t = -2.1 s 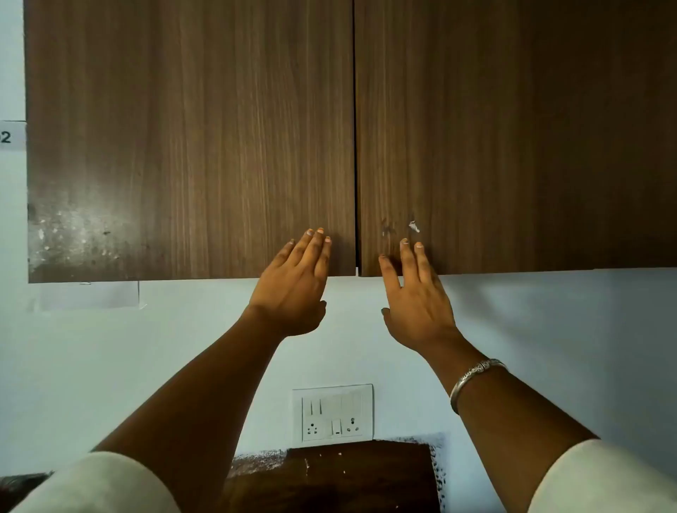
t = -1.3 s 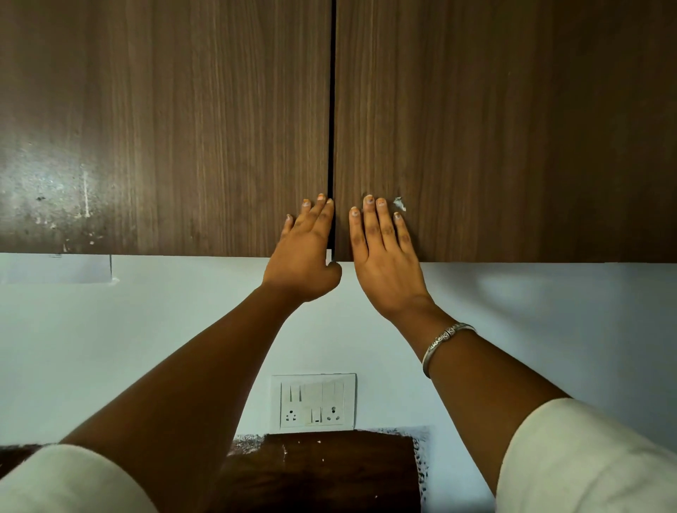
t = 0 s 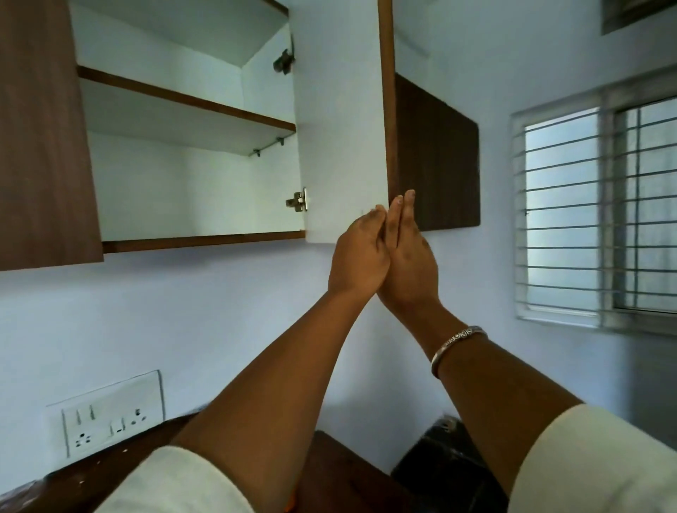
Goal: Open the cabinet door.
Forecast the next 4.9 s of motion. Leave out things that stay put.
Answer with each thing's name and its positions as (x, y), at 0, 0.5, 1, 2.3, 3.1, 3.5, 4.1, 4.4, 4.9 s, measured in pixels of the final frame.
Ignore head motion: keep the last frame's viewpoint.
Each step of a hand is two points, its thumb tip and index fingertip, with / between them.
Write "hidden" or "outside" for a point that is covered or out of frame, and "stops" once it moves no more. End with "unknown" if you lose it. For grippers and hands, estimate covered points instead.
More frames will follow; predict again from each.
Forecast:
wooden cabinet door with white inner face: (344, 116) (379, 120) (386, 132) (309, 150) (309, 150) (309, 150) hidden hidden hidden
wooden cabinet door with white inner face: (44, 132) (44, 132) (44, 132) (44, 132) outside outside hidden hidden hidden
left hand: (391, 222)/(382, 201) (473, 235)/(447, 211) (449, 253)/(427, 218) (6, 308)/(17, 250) (44, 283)/(83, 224) (4, 287)/(7, 206) unknown
right hand: (362, 247)/(395, 200) (432, 247)/(465, 203) (409, 257)/(425, 211) (56, 267)/(103, 234) (85, 244)/(79, 241) (16, 237)/(0, 253) unknown

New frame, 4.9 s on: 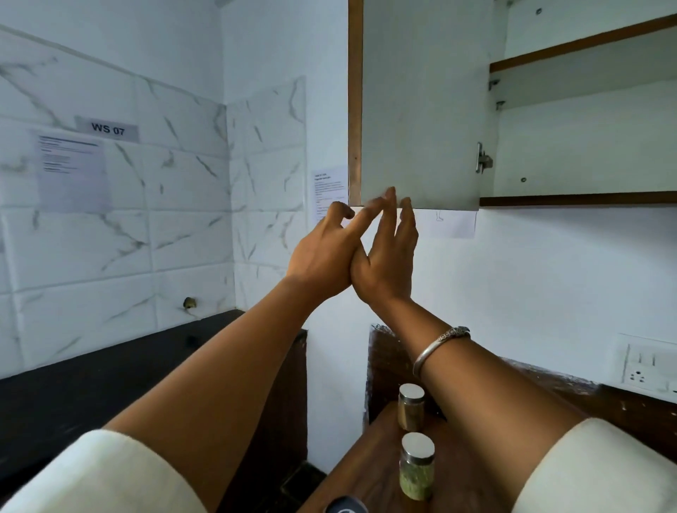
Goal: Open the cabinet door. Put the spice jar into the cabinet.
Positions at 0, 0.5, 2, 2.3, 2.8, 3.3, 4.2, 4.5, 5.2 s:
wooden cabinet door with white inner face: (421, 104) (380, 145) stops
grey-lidded Garam Masala jar: hidden outside (391, 494) outside outside outside outside (620, 505) (581, 258)
left hand: (361, 253)/(380, 193) (352, 402)/(361, 339) outside/(363, 462) outside/(438, 471) outside/(539, 482) outside/(560, 480) outside/(533, 454) outside/(528, 428) (575, 298)/(546, 264)
right hand: (353, 233)/(392, 190) (344, 386)/(353, 360) outside/(412, 480) (489, 504)/(473, 479) outside/(602, 506) outside/(637, 497) outside/(623, 489) outside/(616, 459) (575, 307)/(606, 288)

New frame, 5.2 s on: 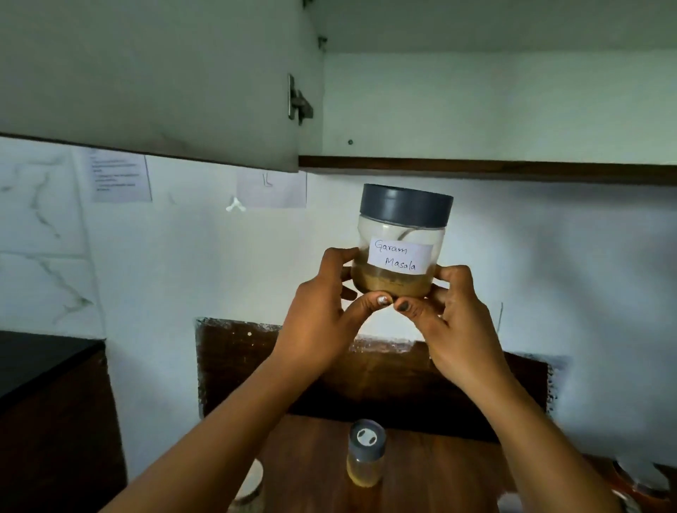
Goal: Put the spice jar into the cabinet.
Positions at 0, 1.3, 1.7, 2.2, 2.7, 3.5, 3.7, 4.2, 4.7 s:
grey-lidded Garam Masala jar: (400, 242) (344, 129) stops
left hand: (394, 293)/(364, 245) (338, 152)/(327, 136) (341, 190)/(329, 145) (342, 306)/(334, 247) outside outside outside outside outside
right hand: (395, 299)/(424, 271) (345, 158)/(367, 136) (339, 190)/(355, 140) (341, 311)/(338, 247) outside outside outside outside outside

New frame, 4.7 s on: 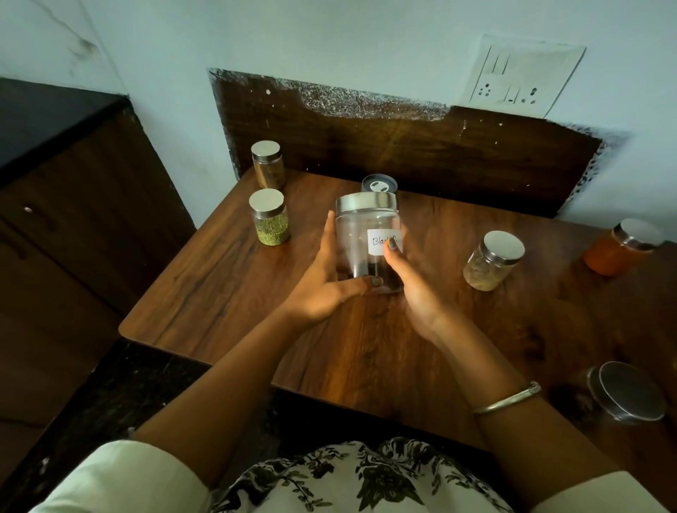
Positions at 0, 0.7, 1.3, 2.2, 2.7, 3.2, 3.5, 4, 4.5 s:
steel-lidded Black Pepper jar: (369, 242) (388, 225) outside outside outside outside outside stops
left hand: (375, 287)/(337, 214) (384, 275)/(349, 184) (454, 42)/outside outside outside outside outside (515, 161)/(542, 98) (568, 369)/(579, 315)
right hand: (379, 242)/(380, 220) (393, 277)/(423, 191) (473, 53)/outside outside outside outside outside (514, 148)/(560, 110) (592, 367)/(636, 338)

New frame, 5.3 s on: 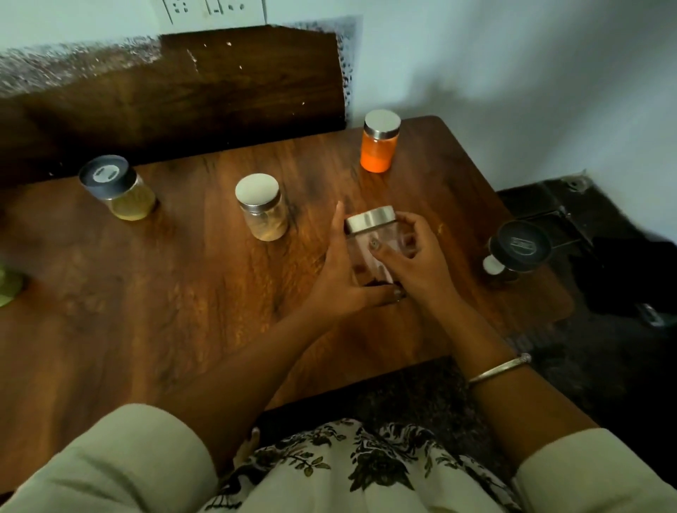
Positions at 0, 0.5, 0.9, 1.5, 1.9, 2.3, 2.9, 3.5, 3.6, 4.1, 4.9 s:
steel-lidded Cloves jar: (376, 250) (289, 232) (211, 211) (110, 175) outside outside hidden hidden hidden hidden hidden
left hand: (397, 295)/(339, 206) (307, 267)/(247, 169) (229, 260)/(193, 152) (162, 248)/(113, 132) (75, 190)/(9, 78) outside unknown
right hand: (370, 239)/(390, 213) (295, 224)/(303, 182) (216, 244)/(235, 179) (144, 247)/(185, 119) (75, 197)/(65, 42) outside unknown

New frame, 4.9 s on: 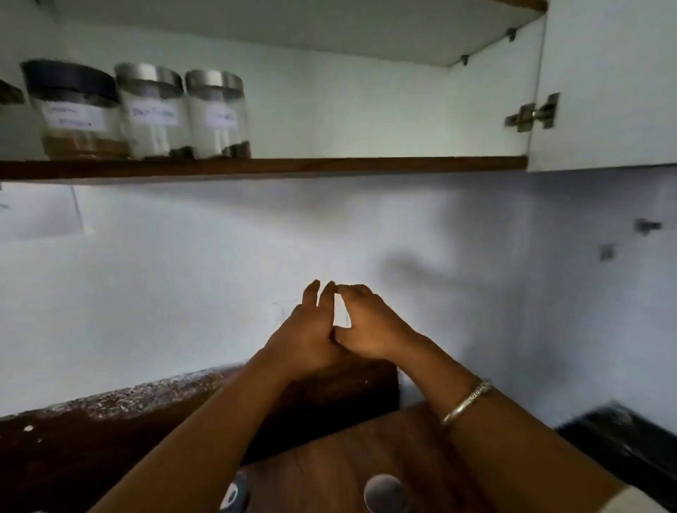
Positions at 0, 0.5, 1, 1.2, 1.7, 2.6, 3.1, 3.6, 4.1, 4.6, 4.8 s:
grey-lidded Black Pepper jar: outside outside outside outside (631, 502) (427, 465) (403, 453) (365, 388) (341, 190) (304, 113) (296, 116)
left hand: (347, 344)/(333, 275) outside/(575, 468) outside/(648, 494) outside/(637, 487) outside/(579, 451) outside/(377, 428) (423, 499)/(350, 410) (374, 432)/(319, 347) (344, 231)/(296, 167) (304, 137)/(282, 120) (295, 138)/(272, 120)
right hand: (327, 331)/(330, 287) outside/(571, 467) outside outside (615, 486)/(633, 456) (448, 499)/(436, 432) (425, 498)/(416, 407) (376, 436)/(390, 340) (347, 235)/(374, 166) (309, 147)/(326, 121) (299, 148)/(317, 132)

